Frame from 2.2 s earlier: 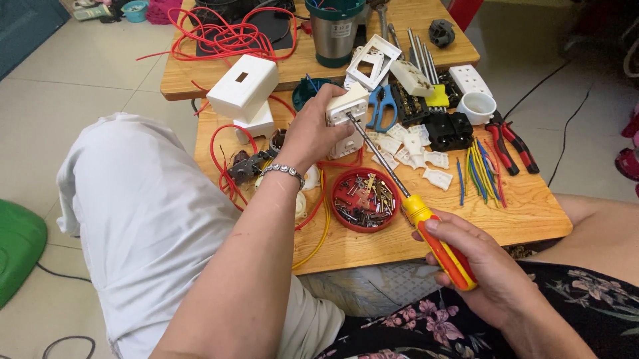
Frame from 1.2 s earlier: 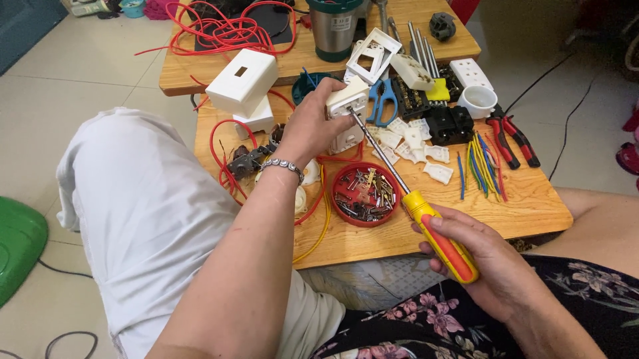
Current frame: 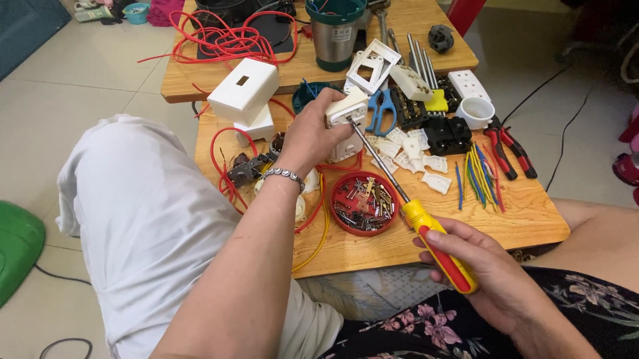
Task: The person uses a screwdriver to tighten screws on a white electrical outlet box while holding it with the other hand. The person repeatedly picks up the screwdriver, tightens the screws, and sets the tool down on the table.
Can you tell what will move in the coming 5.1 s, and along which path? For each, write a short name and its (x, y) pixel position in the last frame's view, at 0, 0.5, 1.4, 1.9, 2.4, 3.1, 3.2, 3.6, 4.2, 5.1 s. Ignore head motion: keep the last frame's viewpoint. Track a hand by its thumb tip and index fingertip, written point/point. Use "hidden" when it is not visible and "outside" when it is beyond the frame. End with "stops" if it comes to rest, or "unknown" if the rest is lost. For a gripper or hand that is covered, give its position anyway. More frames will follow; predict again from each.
right hand: (432, 235)/(417, 225) (441, 223)/(419, 228) (435, 227)/(415, 221) (438, 223)/(420, 222) (445, 218)/(423, 216) (455, 219)/(432, 217) (454, 221)/(433, 219) (443, 234)/(432, 226) (448, 222)/(425, 231) (451, 223)/(424, 230)

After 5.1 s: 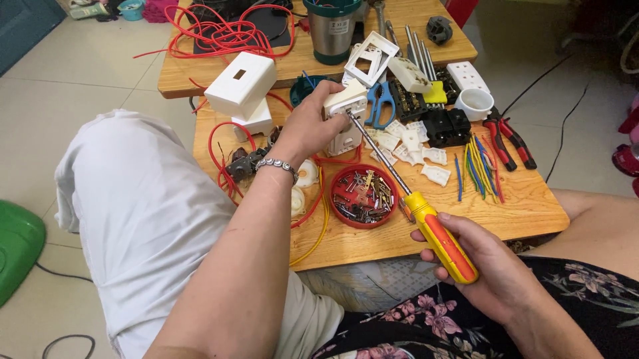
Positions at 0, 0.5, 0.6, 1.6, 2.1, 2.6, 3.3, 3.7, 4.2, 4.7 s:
right hand: (448, 215)/(422, 223) (446, 214)/(420, 224) (444, 218)/(420, 227) (433, 221)/(420, 211) (435, 219)/(422, 212) (437, 223)/(425, 207) (442, 216)/(418, 222) (441, 218)/(418, 219) (431, 222)/(416, 213) (437, 215)/(420, 213)

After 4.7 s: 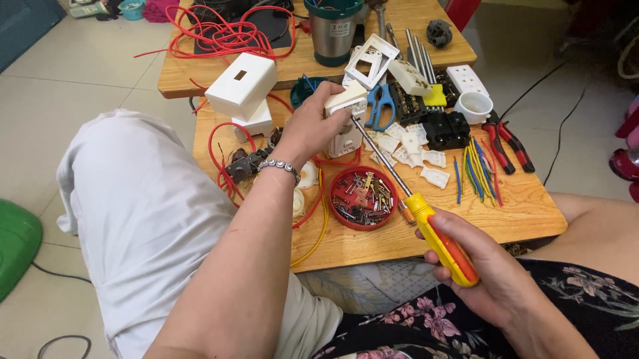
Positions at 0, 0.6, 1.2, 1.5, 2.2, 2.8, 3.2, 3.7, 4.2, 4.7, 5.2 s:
right hand: (438, 216)/(421, 215) (446, 220)/(415, 227) (435, 226)/(417, 217) (442, 221)/(417, 219) (444, 217)/(421, 207) (444, 214)/(411, 219) (435, 221)/(416, 214) (436, 220)/(414, 227) (432, 226)/(414, 216) (439, 218)/(415, 209) (444, 216)/(411, 222)

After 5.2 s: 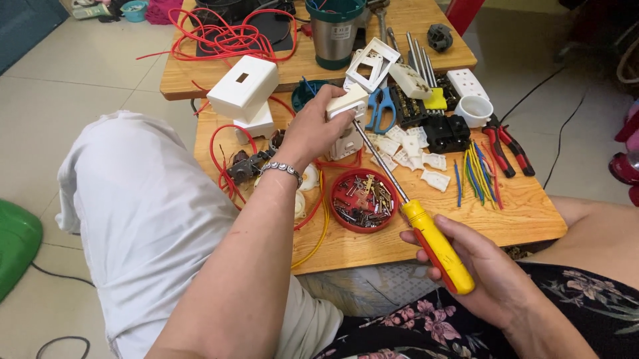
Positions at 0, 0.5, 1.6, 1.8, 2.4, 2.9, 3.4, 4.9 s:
yellow and red screwdriver: (414, 211) (414, 211) (412, 212) (412, 213) (417, 217) (438, 205) (420, 175) hidden
left hand: (348, 116)/(344, 98) (352, 115)/(345, 98) (349, 115)/(344, 96) (347, 117)/(344, 98) (348, 120)/(346, 100) (349, 120)/(345, 98) (350, 136)/(346, 95) (363, 141)/(347, 89)
right hand: (443, 218)/(411, 224) (444, 220)/(413, 225) (435, 224)/(414, 213) (441, 220)/(408, 227) (436, 232)/(423, 220) (450, 215)/(443, 213) (416, 191)/(431, 177) (368, 128)/(373, 128)

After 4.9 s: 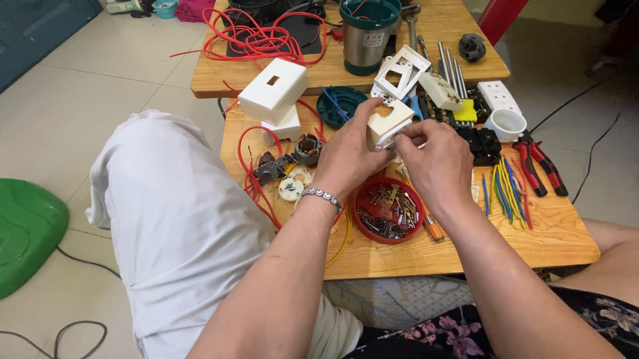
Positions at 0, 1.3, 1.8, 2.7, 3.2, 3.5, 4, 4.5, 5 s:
right hand: (401, 141)/(406, 140) (400, 138)/(403, 148) (401, 135)/(398, 148) (402, 132)/(395, 146) (403, 133)/(397, 145) (396, 140)/(403, 142) (402, 131)/(398, 144) (408, 131)/(398, 145) (403, 132)/(404, 143)

